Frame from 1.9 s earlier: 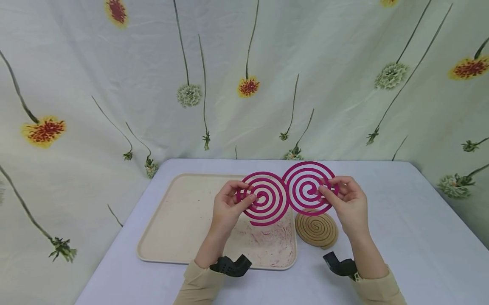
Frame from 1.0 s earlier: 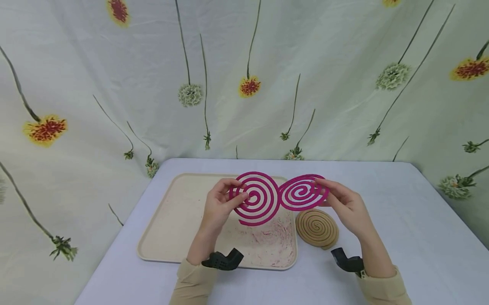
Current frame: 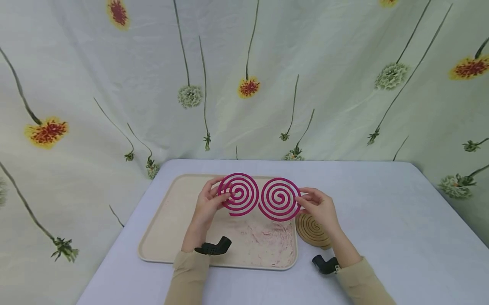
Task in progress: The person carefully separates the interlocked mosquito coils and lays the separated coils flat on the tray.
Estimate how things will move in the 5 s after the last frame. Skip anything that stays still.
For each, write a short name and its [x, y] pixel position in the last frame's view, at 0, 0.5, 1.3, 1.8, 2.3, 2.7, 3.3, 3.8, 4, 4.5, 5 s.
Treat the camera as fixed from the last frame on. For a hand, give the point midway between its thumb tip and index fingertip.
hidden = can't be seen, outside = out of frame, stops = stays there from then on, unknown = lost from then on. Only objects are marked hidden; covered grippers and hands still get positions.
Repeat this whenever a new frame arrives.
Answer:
magenta mosquito coil: [280, 199] [275, 194] [273, 194] stops
left hand: [216, 184] [213, 187] [212, 184] [222, 178] [257, 189] [279, 201] [292, 215] stops
right hand: [288, 193] [280, 189] [280, 190] [297, 186] [313, 196] [318, 200] [311, 209] [314, 216] stops

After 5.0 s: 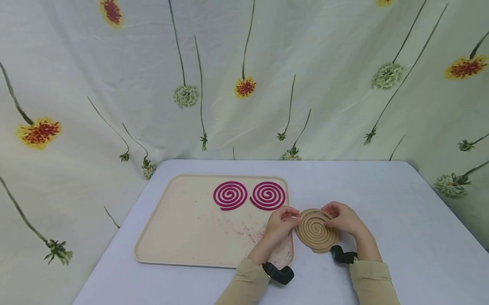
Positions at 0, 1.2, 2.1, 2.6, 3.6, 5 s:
tan interlocked mosquito coils: [316, 230] [297, 208] [292, 204] [285, 193] [286, 193] [286, 204]
left hand: [290, 216] [270, 201] [267, 192] [272, 189] [275, 192] [276, 205]
right hand: [313, 217] [302, 193] [278, 201] [280, 189] [279, 194] [280, 202]

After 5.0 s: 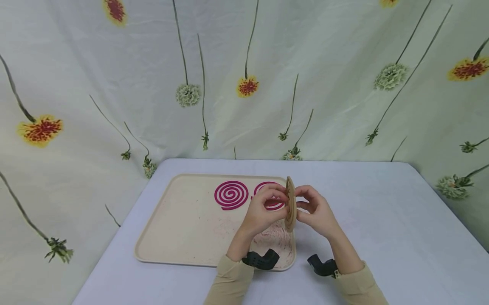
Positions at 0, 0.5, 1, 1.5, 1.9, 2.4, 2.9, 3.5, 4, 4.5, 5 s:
left hand: [279, 205] [280, 204] [279, 195] [280, 195] [281, 195] [282, 195] [283, 196] [283, 196] [283, 196] [282, 196] [279, 201]

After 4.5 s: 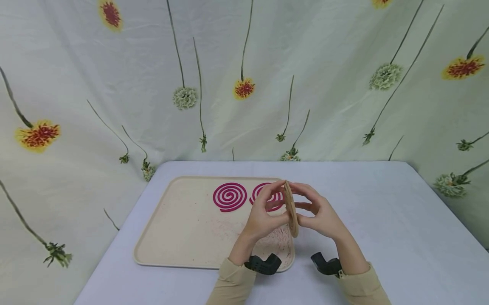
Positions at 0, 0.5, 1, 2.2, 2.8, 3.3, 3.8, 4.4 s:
left hand: [278, 196] [276, 201] [278, 204] stops

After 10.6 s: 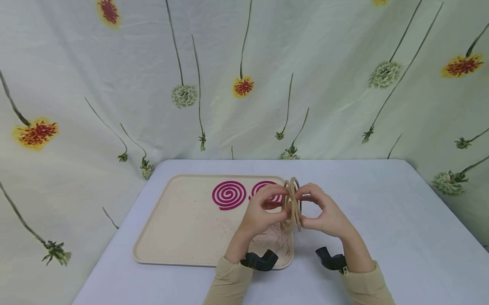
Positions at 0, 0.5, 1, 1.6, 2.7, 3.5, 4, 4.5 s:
tan interlocked mosquito coils: [292, 206] [293, 204] [291, 203] [288, 213] [285, 216] [284, 181] [290, 196] [290, 186]
left hand: [279, 202] [275, 198] [268, 196] [254, 202] [251, 210] [250, 180] [261, 197] [260, 187]
right hand: [286, 207] [288, 207] [294, 198] [300, 208] [300, 208] [295, 181] [297, 196] [298, 190]

